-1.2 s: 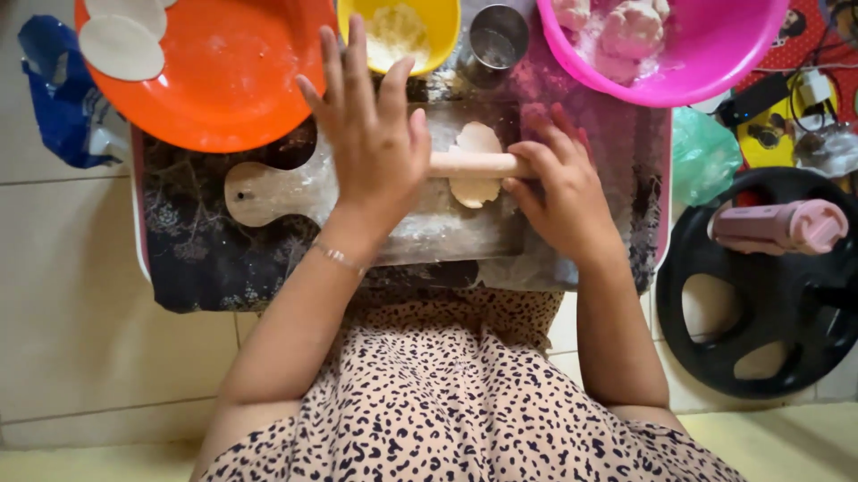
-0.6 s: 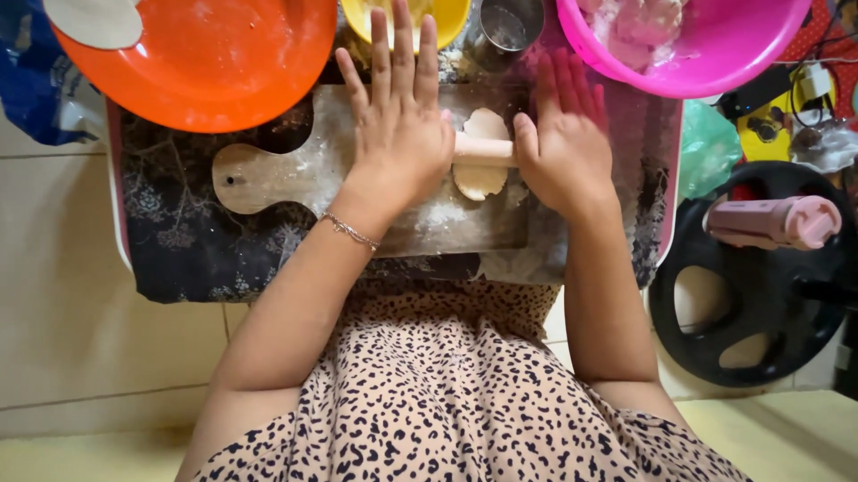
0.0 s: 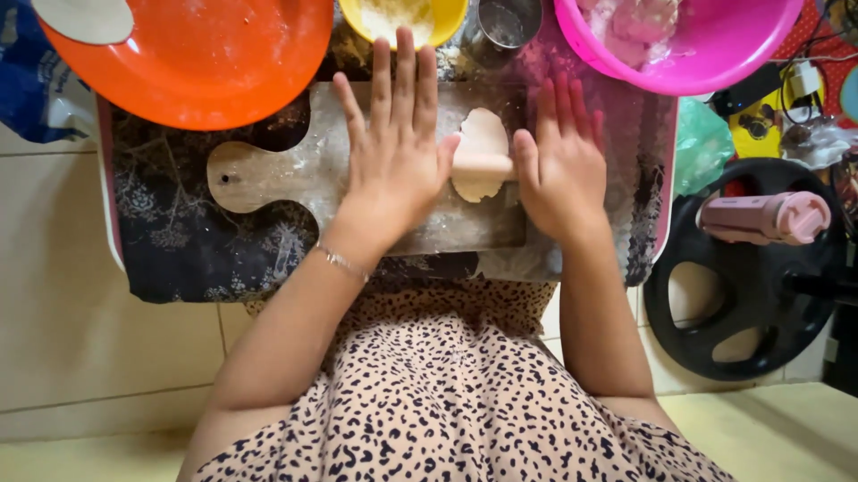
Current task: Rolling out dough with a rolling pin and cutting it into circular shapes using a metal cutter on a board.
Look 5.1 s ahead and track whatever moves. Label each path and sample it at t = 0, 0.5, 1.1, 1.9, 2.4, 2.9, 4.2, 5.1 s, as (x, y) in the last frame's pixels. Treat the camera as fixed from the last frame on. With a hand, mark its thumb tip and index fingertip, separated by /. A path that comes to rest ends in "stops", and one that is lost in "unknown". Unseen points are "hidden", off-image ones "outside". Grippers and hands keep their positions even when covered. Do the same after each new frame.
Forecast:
wooden rolling pin: (472, 165) (469, 172) (473, 170) (473, 176) (475, 187) (472, 203) (473, 157) (466, 177)
left hand: (459, 131)/(419, 49) (456, 148)/(421, 70) (457, 151)/(418, 75) (454, 145)/(420, 69) (455, 168)/(428, 96) (453, 213)/(436, 140) (453, 139)/(438, 81) (440, 125)/(413, 45)
right hand: (522, 131)/(551, 82) (519, 146)/(554, 92) (519, 152)/(544, 100) (519, 147)/(546, 97) (520, 169)/(549, 114) (511, 211)/(548, 156) (524, 160)/(540, 143) (515, 149)/(546, 94)

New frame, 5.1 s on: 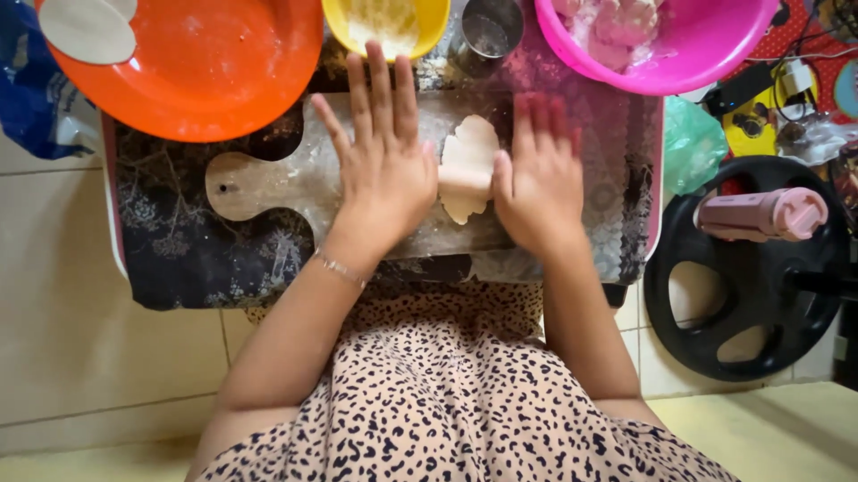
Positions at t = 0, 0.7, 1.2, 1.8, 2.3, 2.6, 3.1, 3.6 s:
wooden rolling pin: (454, 181) (458, 186) (458, 195) (456, 213) (457, 229) (453, 243) (653, 185) (662, 183)
flattened oval piece of dough: (468, 169) (468, 169) (468, 169) (468, 169) (468, 169) (468, 169) (491, 182) (487, 184)
left hand: (428, 131)/(395, 57) (446, 162)/(410, 91) (444, 184)/(408, 112) (441, 203)/(408, 135) (440, 240)/(413, 172) (419, 207)/(420, 167) (496, 124)/(500, 109) (495, 144)/(493, 137)
right hand: (501, 152)/(529, 98) (500, 170)/(534, 117) (493, 189)/(527, 134) (493, 209)/(524, 154) (489, 240)/(521, 182) (501, 260)/(506, 228) (613, 238)/(633, 216) (661, 237)/(683, 211)

